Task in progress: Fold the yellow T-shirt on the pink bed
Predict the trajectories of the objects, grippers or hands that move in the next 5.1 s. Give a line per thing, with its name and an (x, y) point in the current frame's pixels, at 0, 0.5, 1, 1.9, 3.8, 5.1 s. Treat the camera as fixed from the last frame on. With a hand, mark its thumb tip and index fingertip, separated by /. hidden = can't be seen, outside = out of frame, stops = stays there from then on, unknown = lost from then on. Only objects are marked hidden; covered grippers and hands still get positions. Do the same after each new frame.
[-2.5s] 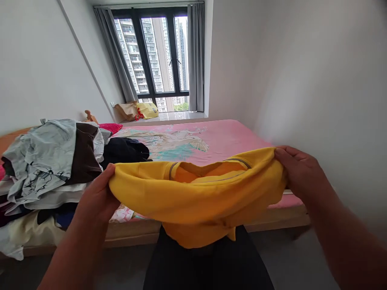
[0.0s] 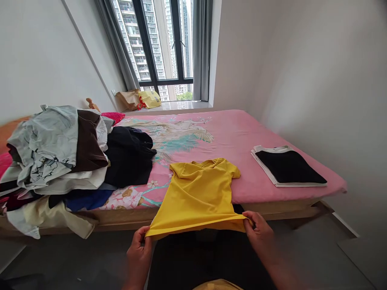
yellow T-shirt: (200, 197) (203, 197) (221, 207) (201, 189) (205, 222) (204, 213)
left hand: (149, 232)/(148, 228) (143, 226)/(147, 216) (96, 139)/(106, 122) (159, 220)/(162, 215) (151, 248)/(150, 252) (164, 197)/(166, 195)
right hand: (246, 219)/(243, 214) (263, 199)/(263, 195) (332, 112)/(324, 110) (252, 212)/(244, 209) unknown

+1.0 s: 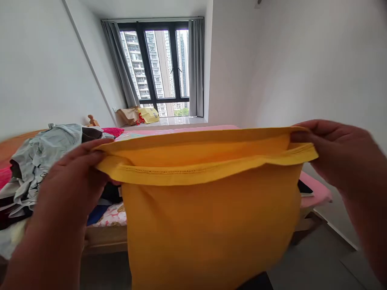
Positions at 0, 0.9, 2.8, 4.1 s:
yellow T-shirt: (209, 211) (198, 202) (201, 237) (201, 229)
left hand: (113, 157)/(119, 144) (156, 235)/(158, 231) (146, 268)/(145, 271) (161, 212)/(163, 210)
right hand: (280, 137)/(278, 135) (247, 225)/(240, 222) unknown

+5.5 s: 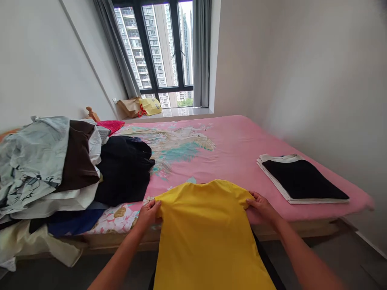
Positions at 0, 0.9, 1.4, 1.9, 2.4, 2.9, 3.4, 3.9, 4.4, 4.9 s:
yellow T-shirt: (207, 238) (211, 240) (203, 247) (207, 251) (213, 245) (210, 250) (209, 253) (207, 254) (209, 252) (207, 233)
left hand: (163, 201)/(164, 205) (191, 222)/(194, 221) (220, 205)/(216, 206) (217, 216)/(217, 218) (193, 190)/(195, 187) (185, 212)/(185, 211) (179, 212)/(178, 207) (184, 211)/(190, 212) (182, 210)/(186, 210) (183, 183)/(187, 183)
right hand: (247, 198)/(244, 193) (237, 207)/(232, 203) (229, 226)/(223, 222) unknown

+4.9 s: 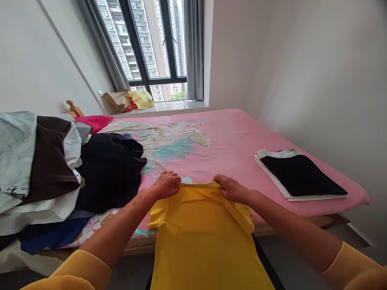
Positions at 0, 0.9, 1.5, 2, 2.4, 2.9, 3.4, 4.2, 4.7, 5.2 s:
yellow T-shirt: (204, 240) (204, 229) (203, 230) (204, 246) (132, 261) (207, 197) (205, 197) (201, 200) (199, 202) (211, 224)
left hand: (177, 186)/(181, 186) (168, 189)/(164, 194) (173, 187)/(169, 191) (154, 197)/(149, 202) unknown
right hand: (224, 188)/(215, 184) (232, 183)/(233, 185) (223, 179)/(228, 185) (235, 188)/(239, 193) (251, 234)/(228, 233) (262, 204)/(261, 208) (245, 230)/(244, 225) (250, 233)/(246, 228) (259, 226)/(255, 222) (277, 258)/(274, 250)

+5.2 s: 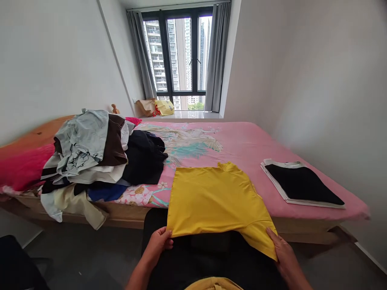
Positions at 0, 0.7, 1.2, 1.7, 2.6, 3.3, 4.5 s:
left hand: (175, 230)/(172, 229) (173, 231)/(171, 222) (171, 210)/(171, 207) (173, 202)/(171, 206) (170, 201)/(169, 207) (175, 187)/(171, 192) (179, 172)/(177, 174)
right hand: (265, 230)/(265, 229) (263, 231)/(260, 230) (262, 232)/(260, 232) (262, 231)/(260, 232) (260, 230)/(258, 230) (259, 230)/(258, 231) (254, 223)/(253, 229)

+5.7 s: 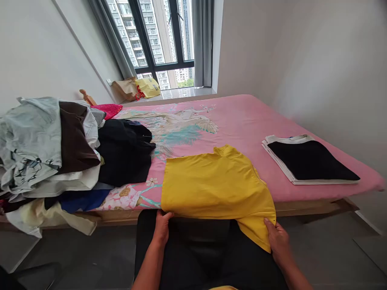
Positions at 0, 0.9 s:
yellow T-shirt: (215, 188) (211, 198)
left hand: (174, 211)/(170, 205) (168, 238)/(166, 232)
right hand: (263, 218)/(262, 217) (270, 227)/(266, 224)

